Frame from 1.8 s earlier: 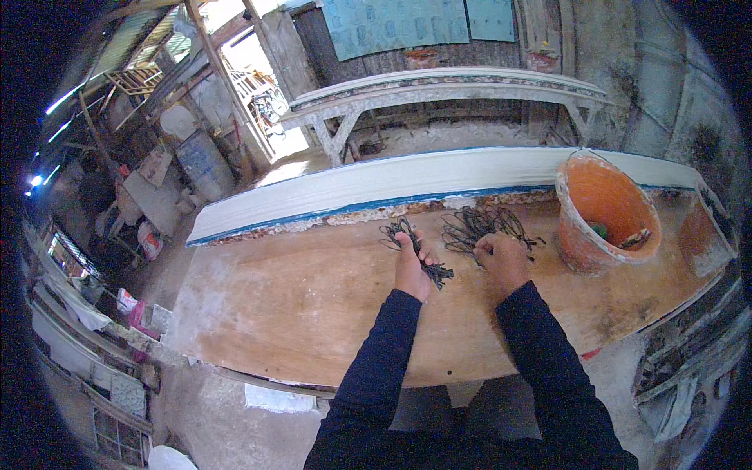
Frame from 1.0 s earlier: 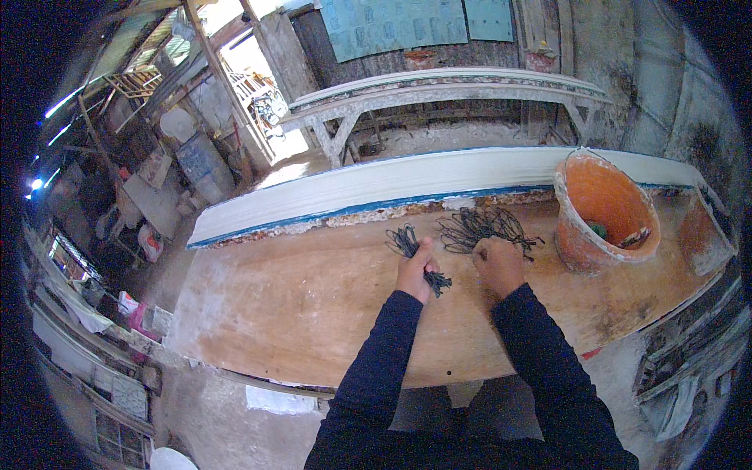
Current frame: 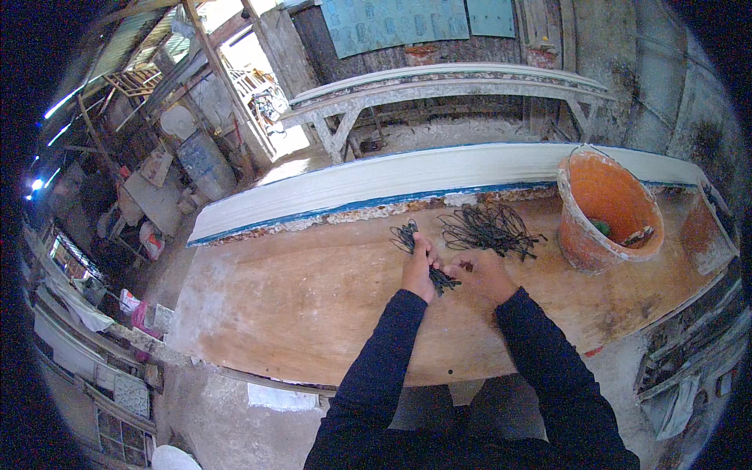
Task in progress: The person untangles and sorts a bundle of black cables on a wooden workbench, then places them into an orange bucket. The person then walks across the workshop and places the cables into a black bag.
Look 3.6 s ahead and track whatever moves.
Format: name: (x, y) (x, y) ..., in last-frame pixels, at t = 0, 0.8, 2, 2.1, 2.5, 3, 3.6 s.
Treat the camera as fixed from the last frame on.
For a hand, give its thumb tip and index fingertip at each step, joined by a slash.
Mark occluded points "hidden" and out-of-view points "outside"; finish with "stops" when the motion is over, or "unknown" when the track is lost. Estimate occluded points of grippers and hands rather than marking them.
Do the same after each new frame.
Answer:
looped black cable: hidden hidden hidden hidden (478, 231) (440, 239) (425, 252)
left hand: (417, 233)/(428, 250) (409, 231)/(428, 249) (421, 234)/(433, 249) (424, 234)/(434, 248) (424, 234)/(433, 243) (418, 235)/(427, 241) (412, 233)/(422, 235)
right hand: (452, 272)/(455, 268) (481, 257)/(483, 253) (485, 241)/(487, 234) (496, 237)/(498, 227) (491, 242)/(493, 238) (462, 256)/(461, 249) (451, 269)/(451, 263)

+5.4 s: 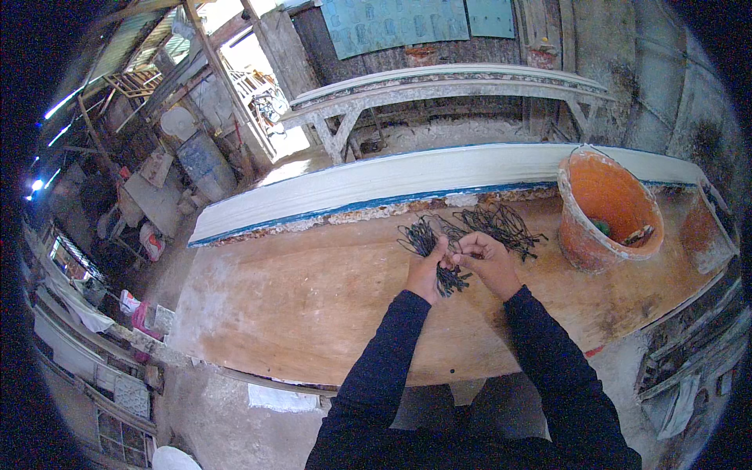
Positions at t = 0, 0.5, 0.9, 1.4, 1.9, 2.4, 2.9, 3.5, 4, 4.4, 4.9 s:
bundle of black cables: (434, 255) (432, 253) (428, 252) (430, 252) (428, 251) (412, 248) (436, 251) (427, 251) (421, 250) (432, 254) (433, 252)
left hand: (439, 237)/(444, 243) (435, 232)/(439, 245) (429, 230)/(443, 232) (434, 233)/(447, 231) (429, 233)/(434, 246) (406, 227)/(415, 237) (448, 239)/(448, 237) (424, 229)/(436, 244) (415, 227)/(428, 241) (430, 230)/(443, 245) (439, 237)/(449, 241)
right hand: (455, 260)/(459, 247) (462, 249)/(466, 247) (454, 264)/(455, 261) (455, 270)/(453, 266) (457, 270)/(453, 268) (461, 255)/(456, 260) (456, 263)/(464, 262) (453, 273)/(451, 267) (457, 256)/(456, 256) (452, 263)/(454, 261) (454, 276)/(452, 270)

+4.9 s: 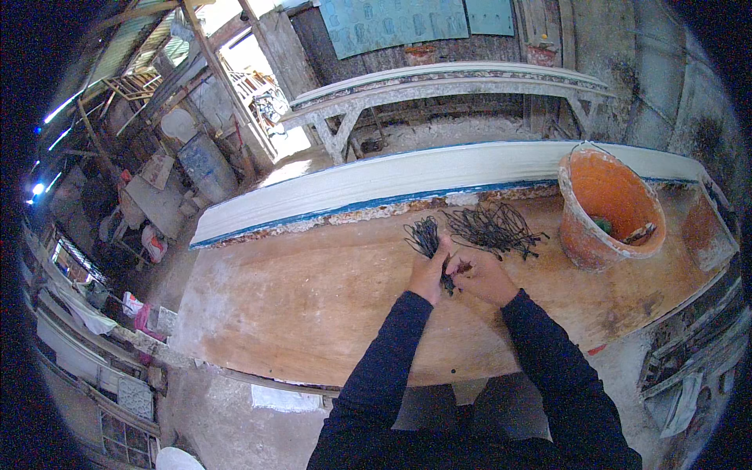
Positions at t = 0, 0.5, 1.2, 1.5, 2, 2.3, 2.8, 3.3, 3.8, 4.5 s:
bundle of black cables: (434, 254) (425, 256) (425, 257) (426, 258) (430, 256) (437, 255) (427, 253) (414, 252) (416, 254) (426, 256)
looped black cable: hidden hidden hidden (476, 227) (455, 247) (446, 247) hidden hidden hidden hidden
left hand: (439, 239)/(449, 243) (420, 232)/(434, 245) (413, 229)/(427, 250) (417, 230)/(430, 250) (428, 232)/(447, 234) (449, 243)/(449, 235) (419, 230)/(432, 247) (392, 228)/(413, 247) (394, 227)/(415, 247) (417, 232)/(431, 245)
right hand: (454, 278)/(452, 273) (464, 258)/(468, 255) (490, 238)/(495, 233) (490, 231)/(493, 229) (467, 245)/(466, 247) (457, 257)/(457, 263) (451, 272)/(455, 273) (471, 253)/(477, 250) (477, 259)/(483, 248) (456, 259)/(459, 256)

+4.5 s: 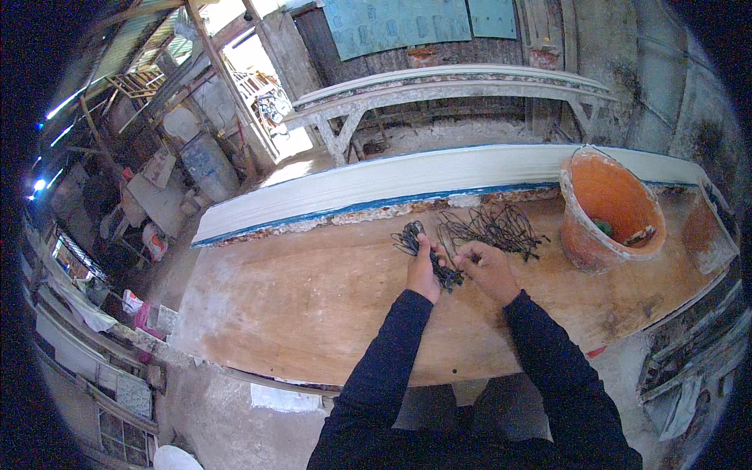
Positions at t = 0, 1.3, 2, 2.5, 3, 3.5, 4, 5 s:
looped black cable: hidden hidden hidden (465, 242) (462, 244) (443, 248) (435, 249) hidden
left hand: (420, 233)/(433, 246) (441, 242)/(443, 241) (421, 233)/(430, 234) (423, 235)/(432, 237) (427, 236)/(435, 240) (442, 238)/(449, 235) (433, 234)/(439, 244) (423, 234)/(427, 238)
right hand: (459, 259)/(461, 257) (453, 272)/(455, 271) (469, 265)/(472, 260) (473, 262)/(474, 255) (474, 255)/(471, 247) (465, 265)/(451, 263) (459, 266)/(448, 255) (478, 264)/(479, 258)

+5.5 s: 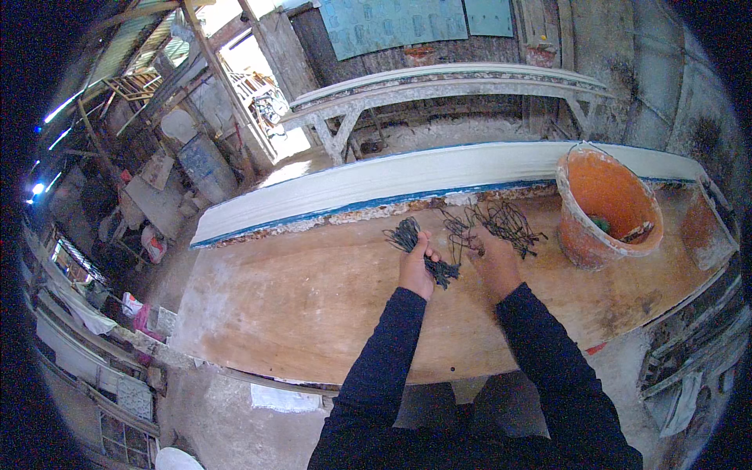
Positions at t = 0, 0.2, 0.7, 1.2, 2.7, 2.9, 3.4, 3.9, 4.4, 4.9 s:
looped black cable: (469, 228) (459, 234) (443, 246) (436, 251) hidden hidden hidden hidden hidden hidden
looped black cable: hidden hidden hidden hidden (443, 231) (433, 247) (427, 252) hidden hidden hidden
left hand: (420, 232)/(430, 236) (428, 232)/(436, 238) (444, 236)/(448, 239) (442, 238)/(442, 248) (420, 229)/(428, 245) (419, 229)/(427, 242) (432, 234)/(431, 243) stops
right hand: (471, 253)/(472, 244) (461, 255)/(468, 246) (453, 267)/(454, 264) (451, 271)/(450, 267) (464, 259)/(460, 245) (457, 267)/(449, 254) (459, 273)/(447, 263) (489, 254)/(488, 239) (490, 258)/(489, 248) (487, 253)/(489, 246)

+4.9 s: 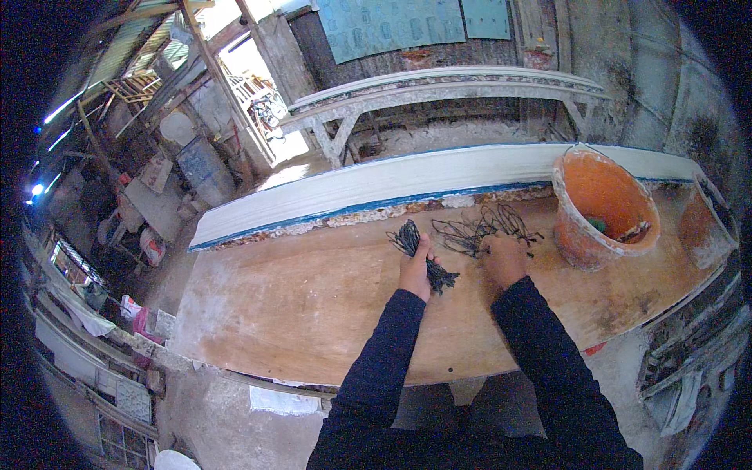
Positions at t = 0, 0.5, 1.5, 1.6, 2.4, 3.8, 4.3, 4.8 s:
bundle of black cables: (422, 256) (424, 255) (424, 257) (424, 257) (441, 257) (434, 257) (426, 256) (415, 254)
looped black cable: hidden hidden (512, 225) (512, 225) (458, 234) (441, 251) hidden hidden
left hand: (425, 235)/(427, 246) (429, 236)/(430, 246) (425, 239)/(430, 243) (426, 240)/(430, 244) (462, 252)/(455, 238) (452, 247)/(448, 248) (428, 236)/(438, 252) (412, 228)/(419, 246)
right hand: (484, 255)/(486, 248) (465, 248)/(469, 247) (516, 234)/(522, 224) (519, 237)/(525, 225) (467, 239)/(463, 250) (450, 259)/(459, 264) (441, 276)/(446, 279) (511, 232)/(515, 227)

